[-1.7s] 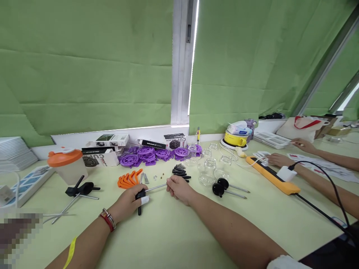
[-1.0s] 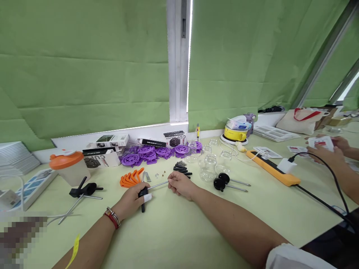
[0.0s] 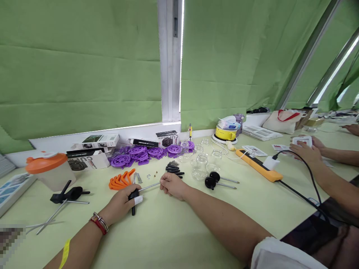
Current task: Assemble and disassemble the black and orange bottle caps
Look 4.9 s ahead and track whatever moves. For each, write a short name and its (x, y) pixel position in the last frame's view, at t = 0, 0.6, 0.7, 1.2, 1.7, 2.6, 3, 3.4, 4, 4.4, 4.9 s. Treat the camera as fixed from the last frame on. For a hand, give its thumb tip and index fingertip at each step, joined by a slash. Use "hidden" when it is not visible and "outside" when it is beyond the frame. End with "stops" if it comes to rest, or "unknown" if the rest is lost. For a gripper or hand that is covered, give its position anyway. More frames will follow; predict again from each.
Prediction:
black cap with metal rod: (135, 194) (135, 193) (136, 193) (136, 194) (136, 194) (143, 202) (200, 195) (205, 196) (211, 187) stops
black cap with metal rod: (74, 194) (74, 194) (74, 194) (74, 194) (74, 194) (74, 194) (74, 194) (77, 192) (80, 190) (87, 191) (109, 186)
left hand: (143, 196)/(142, 194) (142, 197)/(142, 194) (143, 197)/(142, 194) (142, 197)/(142, 194) (143, 197)/(142, 193) (150, 208)/(151, 198) (109, 182)/(108, 178) (90, 186)/(82, 183) (91, 191)/(89, 187) (94, 189)/(94, 181) (115, 180)/(114, 183)
right hand: (160, 181)/(162, 183) (160, 182)/(161, 184) (159, 181)/(162, 185) (160, 183)/(161, 184) (159, 181)/(160, 184) (162, 201)/(158, 201) (212, 195)/(207, 200) (217, 195)/(213, 199) (227, 192)/(223, 196) (227, 191)/(223, 195) (219, 188)/(212, 188)

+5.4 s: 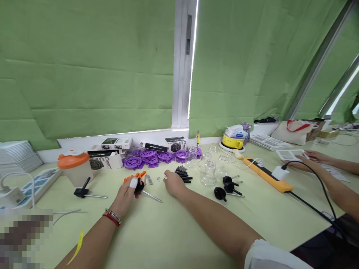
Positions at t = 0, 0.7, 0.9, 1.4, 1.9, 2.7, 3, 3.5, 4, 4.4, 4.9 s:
black cap with metal rod: (139, 187) (142, 194) (144, 193) (145, 194) (144, 190) stops
left hand: (139, 178)/(143, 184) (143, 186)/(145, 191) (145, 187)/(146, 192) (147, 196)/(146, 188) (148, 192)/(150, 187) stops
right hand: (165, 180)/(165, 175) (171, 190)/(169, 191) (170, 188)/(169, 189) (169, 186)/(169, 186) (170, 182)/(170, 180) (167, 176)/(169, 176) (166, 177)/(168, 177) (166, 179)/(168, 178) (165, 178)/(168, 181) stops

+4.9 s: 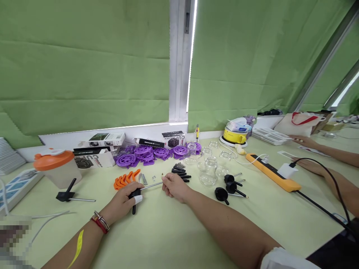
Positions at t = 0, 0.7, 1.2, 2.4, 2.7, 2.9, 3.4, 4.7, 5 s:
black cap with metal rod: (136, 193) (137, 193) (136, 193) (137, 193) (136, 193) (136, 193) (136, 194) (196, 195) (195, 196)
black cap with metal rod: (65, 197) (65, 197) (65, 197) (65, 197) (65, 197) (65, 197) (65, 197) (64, 192) (72, 192)
left hand: (140, 195)/(146, 188) (141, 197)/(145, 189) (142, 196)/(145, 189) (142, 196)/(145, 189) (142, 196)/(145, 190) (142, 196)/(145, 188) (142, 197)/(146, 190) (82, 185)/(71, 183) (85, 189)/(72, 186)
right hand: (161, 177)/(164, 183) (163, 179)/(164, 185) (160, 179)/(164, 185) (160, 179)/(164, 184) (161, 178)/(164, 185) (159, 181)/(163, 182) (161, 183)/(163, 186) (205, 189)/(199, 188) (200, 189)/(196, 191)

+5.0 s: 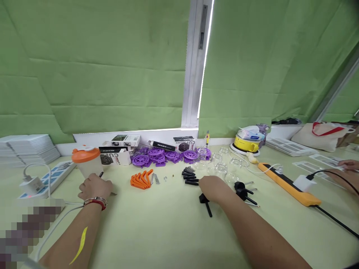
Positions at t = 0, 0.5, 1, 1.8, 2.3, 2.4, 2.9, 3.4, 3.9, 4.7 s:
black cap with metal rod: (204, 198) (199, 201) (214, 208) (217, 195) stops
black cap with metal rod: (98, 182) (109, 183) (114, 176) (137, 199) (141, 197) (142, 196) (146, 191) (150, 192) (150, 191) (150, 188)
left hand: (107, 181)/(97, 178) (115, 183)/(111, 179) (121, 173)/(111, 168) (149, 188)/(145, 195) (155, 186)/(143, 195) unknown
right hand: (210, 191)/(206, 193) (195, 198)/(199, 200) (207, 201)/(203, 203) (188, 191)/(181, 189) (177, 178)/(175, 180) (178, 179)/(175, 181) (176, 195)/(173, 197) (177, 186)/(176, 185) (175, 184)/(175, 183) (174, 178)/(175, 180)

